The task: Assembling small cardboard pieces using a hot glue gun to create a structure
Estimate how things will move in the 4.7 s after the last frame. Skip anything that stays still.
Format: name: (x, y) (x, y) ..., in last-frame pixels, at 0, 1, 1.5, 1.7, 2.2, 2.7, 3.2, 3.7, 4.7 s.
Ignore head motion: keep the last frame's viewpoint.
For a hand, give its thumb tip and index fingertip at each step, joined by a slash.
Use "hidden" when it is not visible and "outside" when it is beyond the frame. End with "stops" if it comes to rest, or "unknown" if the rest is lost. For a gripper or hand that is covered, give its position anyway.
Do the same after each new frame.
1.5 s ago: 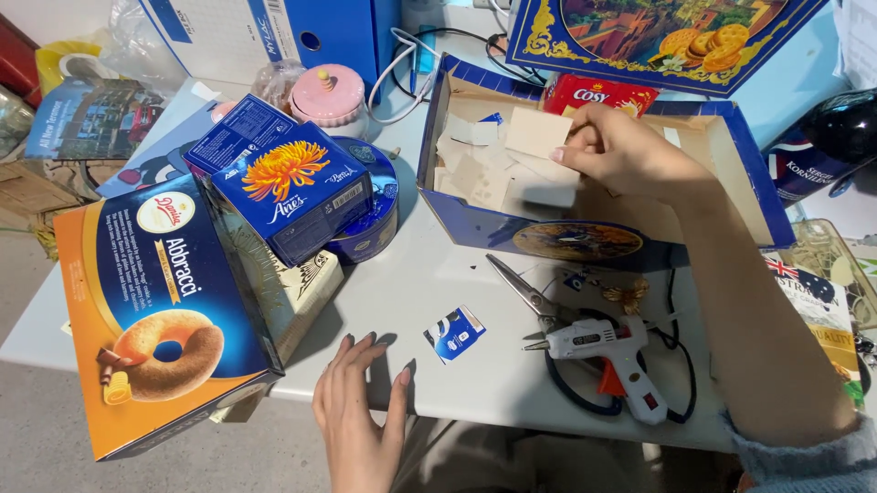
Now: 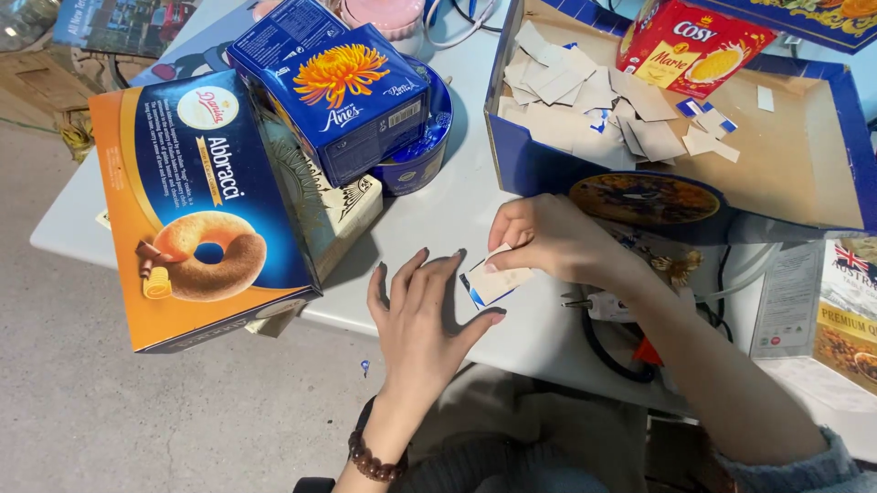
white hot glue gun: (612, 307) (612, 307) (612, 307) (612, 307) (612, 307) (612, 307) (612, 307) (636, 306) (564, 298)
left hand: (500, 322)/(458, 261) (494, 309)/(467, 276) (491, 309)/(470, 280) (488, 308)/(470, 280) (494, 317)/(489, 298) (502, 333)/(492, 296) (508, 339)/(495, 295) (507, 343)/(507, 304) (488, 312)/(462, 283)
right hand: (493, 271)/(492, 250) (497, 262)/(489, 236) (500, 269)/(493, 245) (505, 270)/(499, 249) (521, 308)/(488, 289) (521, 297)/(486, 275) (520, 316)/(494, 284) (646, 364)/(685, 334) (568, 325)/(551, 340)

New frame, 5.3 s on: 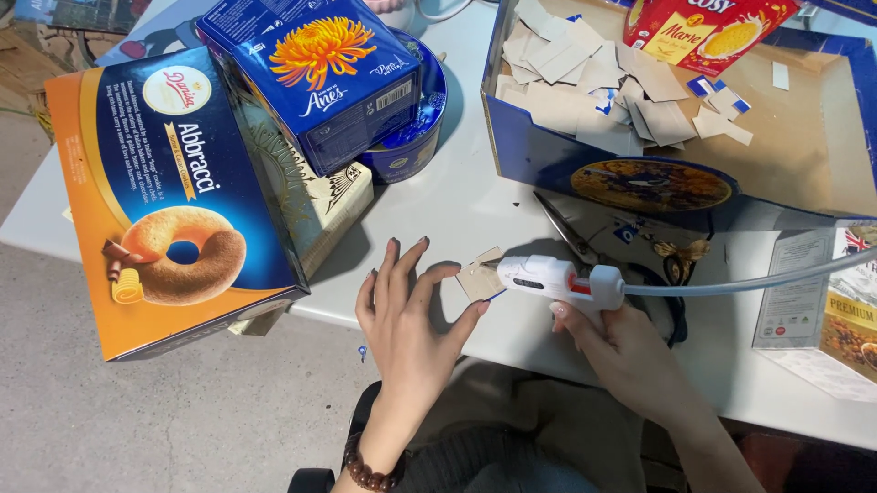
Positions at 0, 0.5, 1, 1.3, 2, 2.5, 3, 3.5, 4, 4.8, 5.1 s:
white hot glue gun: (559, 282) (565, 280) (556, 286) (566, 287) (572, 305) (580, 299) (641, 309) (638, 284) (657, 281) stops
beige cardboard square: (481, 277) (482, 277) (480, 277) (482, 276) (487, 276) (491, 274) (492, 274) (478, 261) (478, 264) (477, 265) (472, 255)
beige cardboard rectangle: hidden hidden hidden hidden hidden hidden (562, 52) (562, 52) (562, 52) (605, 48) (494, 268)
left hand: (485, 301)/(457, 275) (485, 301)/(456, 274) (486, 301)/(457, 274) (485, 301)/(456, 276) (487, 304)/(458, 277) (483, 303)/(460, 278) (480, 301)/(461, 276) (473, 294)/(447, 268) stops
right hand: (563, 310)/(561, 342) (567, 307)/(561, 339) (559, 314)/(557, 343) (567, 316)/(567, 348) (575, 335)/(573, 362) (579, 333)/(583, 346) (651, 322)/(642, 334) (651, 304)/(676, 297) (732, 114)/(722, 109) (632, 22)/(612, 8) (510, 248)/(498, 241)

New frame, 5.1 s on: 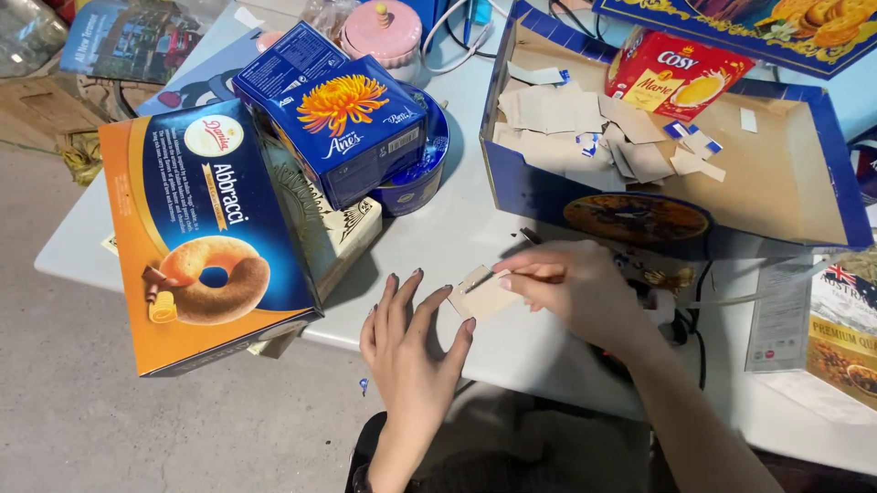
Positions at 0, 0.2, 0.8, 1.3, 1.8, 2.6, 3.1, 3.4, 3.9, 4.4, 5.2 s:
white hot glue gun: (658, 307) (658, 307) (658, 307) (658, 307) (658, 307) (620, 311) (635, 332) (573, 300) (561, 293) (557, 293) (561, 303)
beige cardboard rectangle: (491, 297) (479, 294) (477, 297) (476, 297) (476, 292) (483, 294) (479, 295) (475, 297) stops
left hand: (466, 322)/(448, 293) (467, 321)/(448, 294) (465, 323)/(468, 298) (467, 326)/(470, 305) (470, 326)/(469, 298) (482, 343)/(478, 305) (467, 320)/(466, 303) (467, 317)/(446, 280) (466, 316)/(440, 273) (466, 316)/(442, 275) (466, 318)/(432, 275)
right hand: (505, 278)/(494, 272) (491, 276)/(486, 271) (484, 279)/(485, 267) (481, 281)/(496, 273) (516, 320)/(496, 298) (614, 355)/(669, 336) (622, 372)/(637, 341) (570, 335)/(579, 350) (564, 327)/(583, 351) (562, 329)/(582, 343) (562, 339)/(564, 323)

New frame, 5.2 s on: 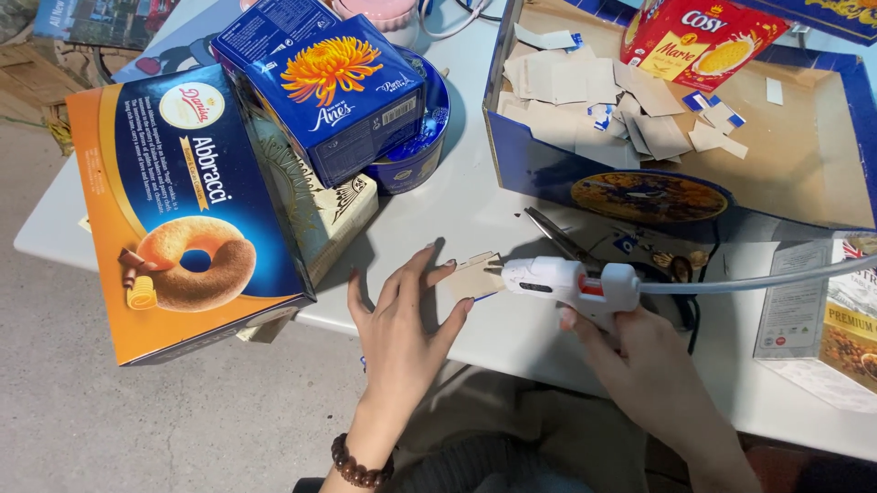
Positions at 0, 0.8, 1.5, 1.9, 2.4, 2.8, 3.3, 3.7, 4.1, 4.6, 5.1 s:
white hot glue gun: (569, 285) (538, 296) (574, 274) (572, 278) (652, 302) (667, 292) (674, 284) stops
beige cardboard rectangle: hidden hidden hidden hidden (557, 76) (557, 76) (552, 77) (619, 81) (482, 273) stops
left hand: (469, 299)/(433, 254) (468, 299)/(429, 259) (468, 300)/(438, 251) (470, 301)/(449, 253) (470, 300)/(450, 256) (470, 299)/(455, 265) (468, 302)/(445, 261) (470, 296)/(433, 248) (470, 293)/(447, 248) (472, 293)/(468, 267) (475, 298)/(476, 291)
right hand: (568, 321)/(570, 305) (547, 333)/(575, 344) (577, 309)/(572, 331) (575, 316)/(596, 327) (652, 331)/(644, 346) (664, 317)/(719, 324) (550, 76)/(603, 57) (622, 76)/(647, 62) (498, 256)/(493, 246) (488, 258)/(483, 245) (501, 274)/(491, 262)

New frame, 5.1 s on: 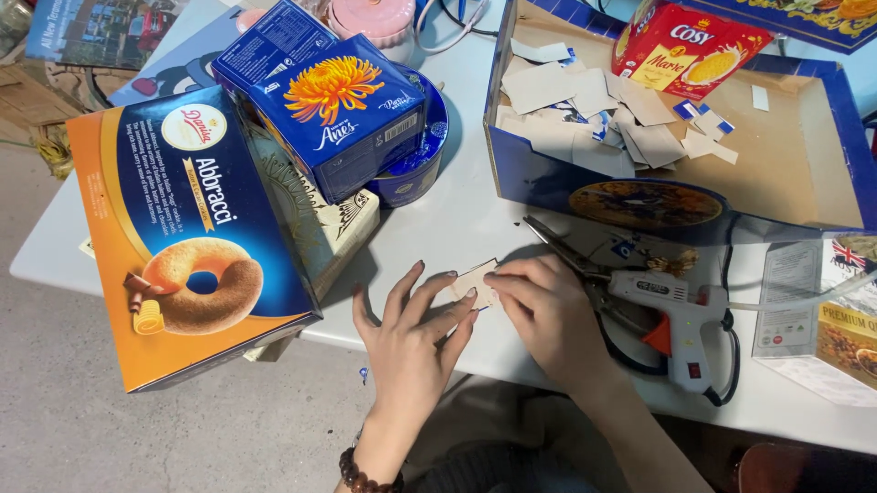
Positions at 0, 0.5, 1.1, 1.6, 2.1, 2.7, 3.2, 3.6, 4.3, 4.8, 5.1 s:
white hot glue gun: (667, 296) (667, 296) (667, 296) (667, 296) (667, 296) (667, 296) (668, 299) (643, 282) (635, 309) (539, 293) (529, 290)
beige cardboard rectangle: (477, 288) (480, 286) (490, 275) (481, 276) (482, 277) (474, 281) stops
cardboard piece with blue text side: (539, 86) (539, 86) (539, 86) (539, 86) (533, 70) (643, 31) (522, 307) (429, 266) (414, 245) (430, 239) (431, 237)
left hand: (473, 314)/(474, 306) (470, 316)/(479, 296) (496, 334)/(492, 289) (522, 330)/(502, 277) (531, 333)/(497, 272) (494, 305)/(470, 261) (505, 333)/(493, 309) (410, 296)/(399, 287) (426, 288)/(404, 257) (472, 311)/(424, 253) (473, 306)/(447, 265)
right hand: (498, 288)/(488, 276) (497, 310)/(485, 289) (495, 308)/(500, 288) (580, 112)/(565, 94) (569, 70)/(537, 69) (669, 37)/(674, 35) (674, 348)/(737, 341) (655, 310)/(679, 301) (616, 339)/(626, 324) (538, 320)/(574, 353) (529, 317)/(548, 355)

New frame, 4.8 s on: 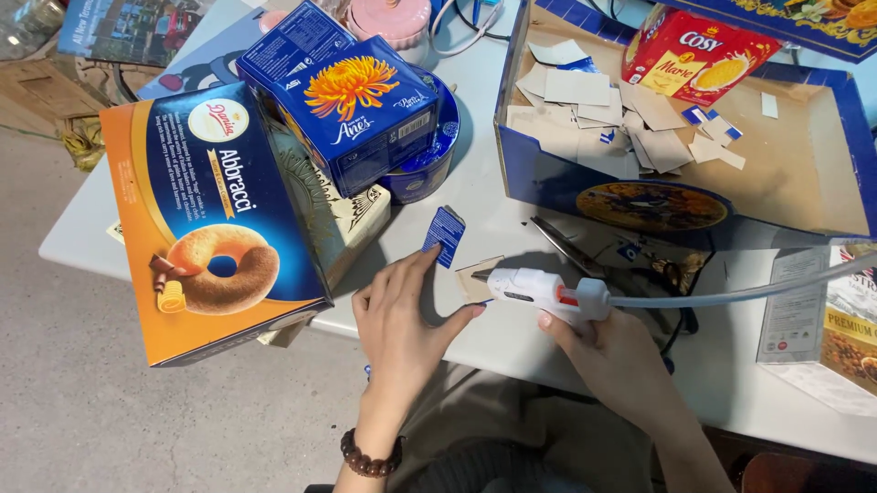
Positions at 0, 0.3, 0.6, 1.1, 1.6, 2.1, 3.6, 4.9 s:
white hot glue gun: (548, 292) (538, 289) (555, 287) (540, 299) (563, 297) (583, 290) (636, 296) (671, 305)
beige cardboard rectangle: (478, 279) (477, 278) (480, 279) (478, 278) (482, 279) (484, 280) (497, 292) hidden
cardboard piece with blue text side: (443, 236) (444, 233) (444, 233) (444, 233) (444, 233) (444, 233) (508, 274) (480, 282)
left hand: (482, 306)/(437, 248) (483, 301)/(458, 261) (481, 302)/(460, 270) (481, 302)/(460, 270) (480, 303)/(459, 271) (482, 305)/(459, 271) (466, 298)/(476, 282) (482, 311)/(457, 270)
right hand: (546, 318)/(581, 351) (537, 314)/(554, 353) (554, 314)/(559, 357) (541, 329)/(593, 361) (562, 328)/(573, 362) (583, 322)/(590, 333) (605, 323)/(615, 281) (501, 307)/(473, 267)

